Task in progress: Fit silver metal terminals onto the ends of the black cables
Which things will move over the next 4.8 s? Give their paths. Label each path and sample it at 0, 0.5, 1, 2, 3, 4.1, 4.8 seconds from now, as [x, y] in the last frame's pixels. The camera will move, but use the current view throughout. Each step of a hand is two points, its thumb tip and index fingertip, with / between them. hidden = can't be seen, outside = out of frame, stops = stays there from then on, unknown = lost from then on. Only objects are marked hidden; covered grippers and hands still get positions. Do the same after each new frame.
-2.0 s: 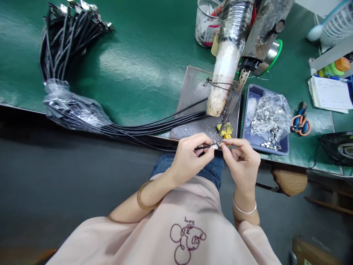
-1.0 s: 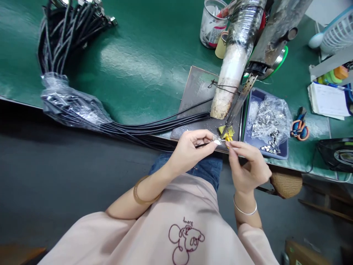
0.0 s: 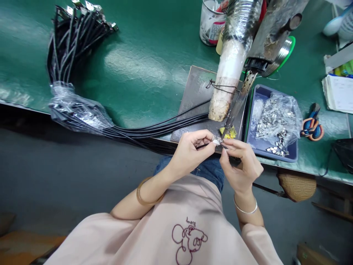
black cable: [202, 145] [202, 149] [196, 158] hidden hidden hidden hidden
black cable: hidden hidden hidden [203, 162] [205, 152] [198, 153] [202, 148]
silver metal terminal: [220, 141] [220, 144] [211, 154] hidden hidden hidden hidden
silver metal terminal: hidden hidden hidden hidden [244, 146] [220, 145] [221, 145]
thin silver solder wire: hidden hidden [281, 123] [274, 115] [243, 129] hidden hidden
left hand: [216, 145]/[215, 149] [215, 148]/[212, 152] [209, 160]/[209, 161] [207, 159]/[211, 164] [224, 153]/[225, 155] [216, 152]/[213, 157] [219, 147]/[213, 153]
right hand: [223, 151]/[225, 154] [223, 154]/[225, 158] [285, 150]/[292, 150] [287, 143]/[291, 146] [247, 153]/[249, 156] [228, 154]/[225, 153] [225, 153]/[224, 155]

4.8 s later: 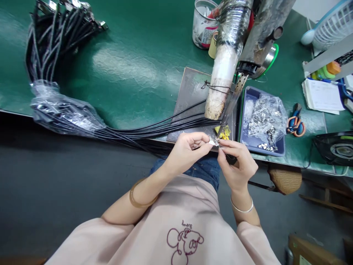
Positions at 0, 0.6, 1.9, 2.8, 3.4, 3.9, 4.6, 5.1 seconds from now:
black cable: hidden hidden hidden hidden hidden [186, 150] [198, 154] [198, 154]
silver metal terminal: hidden hidden hidden hidden hidden [250, 135] [219, 147] [218, 148]
left hand: [216, 144]/[210, 151] [214, 142]/[211, 146] [213, 141]/[212, 145] [213, 142]/[212, 147] [212, 208]/[205, 216] [204, 149]/[200, 155] [211, 151]/[205, 157] [211, 151]/[205, 157]
right hand: [221, 151]/[220, 152] [222, 147]/[220, 148] [221, 146]/[221, 148] [219, 147]/[219, 151] [256, 139]/[256, 141] [253, 136]/[255, 138] [224, 149]/[223, 152] [222, 150]/[222, 153]

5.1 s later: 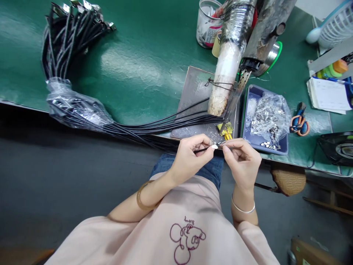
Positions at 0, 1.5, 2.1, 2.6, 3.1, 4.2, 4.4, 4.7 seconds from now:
black cable: [201, 150] [201, 146] [202, 138] [201, 141] [194, 152] hidden hidden hidden
silver metal terminal: [221, 144] [221, 143] [220, 135] [218, 139] [208, 147] hidden hidden hidden
left hand: [214, 148]/[208, 153] [216, 144]/[217, 145] [216, 137]/[217, 140] [214, 143]/[215, 146] [207, 153]/[209, 153] [213, 180]/[214, 183] [197, 135]/[196, 137] [202, 135]/[200, 135]
right hand: [224, 146]/[224, 150] [238, 146]/[242, 141] [223, 142]/[223, 143] [221, 148]/[222, 150] unknown

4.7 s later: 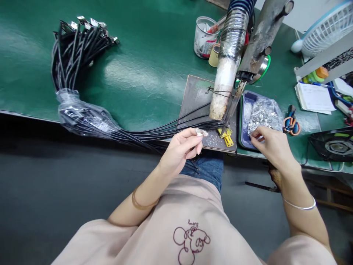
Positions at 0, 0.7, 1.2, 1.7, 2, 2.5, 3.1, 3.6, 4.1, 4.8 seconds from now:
silver metal terminal: [250, 136] [232, 142] [224, 142] [223, 144] [222, 145] [219, 146] [220, 146] [222, 151] [219, 149] [219, 147]
left hand: [205, 137]/[203, 138] [221, 147]/[219, 148] [219, 146]/[217, 152] [218, 149]/[222, 153] [217, 148]/[215, 159] [220, 149]/[213, 159] [220, 150]/[217, 156] [218, 153]/[222, 155] [218, 152]/[215, 159] [217, 149]/[211, 155]
right hand: [254, 138]/[255, 140] [235, 147]/[236, 148] [229, 146]/[228, 147] [227, 147]/[225, 148] [224, 149]/[223, 149] [222, 150]/[220, 150] [224, 151]/[223, 149] [226, 151]/[225, 154] [223, 151]/[221, 150] [224, 154]/[223, 148]

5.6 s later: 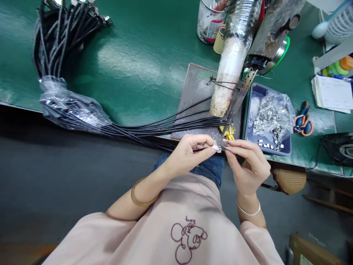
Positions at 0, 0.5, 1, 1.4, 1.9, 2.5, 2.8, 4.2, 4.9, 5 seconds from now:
black cable: [201, 149] [201, 151] [204, 151] [204, 146] [204, 142] [205, 140] stops
silver metal terminal: [223, 146] [221, 146] [218, 149] [220, 146] [221, 140] stops
left hand: [220, 149]/[213, 155] [222, 151]/[217, 159] [216, 157]/[217, 159] [218, 150]/[215, 151] [220, 143]/[215, 149] [219, 142]/[217, 146] [220, 140]/[218, 145] [221, 140]/[216, 145] [219, 140]/[219, 146] [219, 139]/[220, 145]
right hand: [228, 151]/[227, 150] [225, 153]/[223, 151] [222, 153]/[222, 154] [225, 156]/[225, 154] [226, 148]/[228, 151] [225, 147]/[226, 150] [226, 145]/[226, 148] stops

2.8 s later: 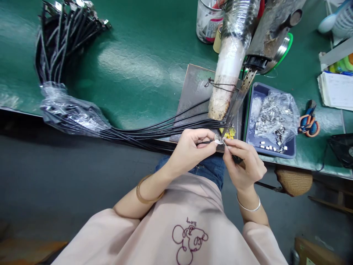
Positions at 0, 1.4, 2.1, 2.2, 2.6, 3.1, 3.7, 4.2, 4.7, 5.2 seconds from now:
black cable: [204, 143] [204, 141] [205, 141] [204, 141] [205, 141] [203, 145] [204, 143] [204, 148] [205, 158] hidden
silver metal terminal: [221, 141] [221, 140] [221, 141] [220, 140] [220, 141] [221, 141] [221, 139] [221, 140] [222, 151] hidden
left hand: [219, 143]/[217, 148] [220, 143]/[215, 148] [218, 143]/[219, 149] [219, 142]/[220, 148] [218, 145]/[219, 149] [218, 145]/[218, 151] [214, 143]/[218, 145] [213, 146]/[219, 147] [215, 158]/[210, 165] [218, 177]/[213, 181]
right hand: [225, 148]/[226, 151] [226, 147]/[225, 150] [226, 147]/[225, 149] [225, 146]/[225, 148] [223, 150]/[224, 153] [226, 148]/[224, 149] [225, 146]/[224, 147] [227, 150]/[227, 153] [226, 157]/[225, 161] [253, 132]/[255, 132]

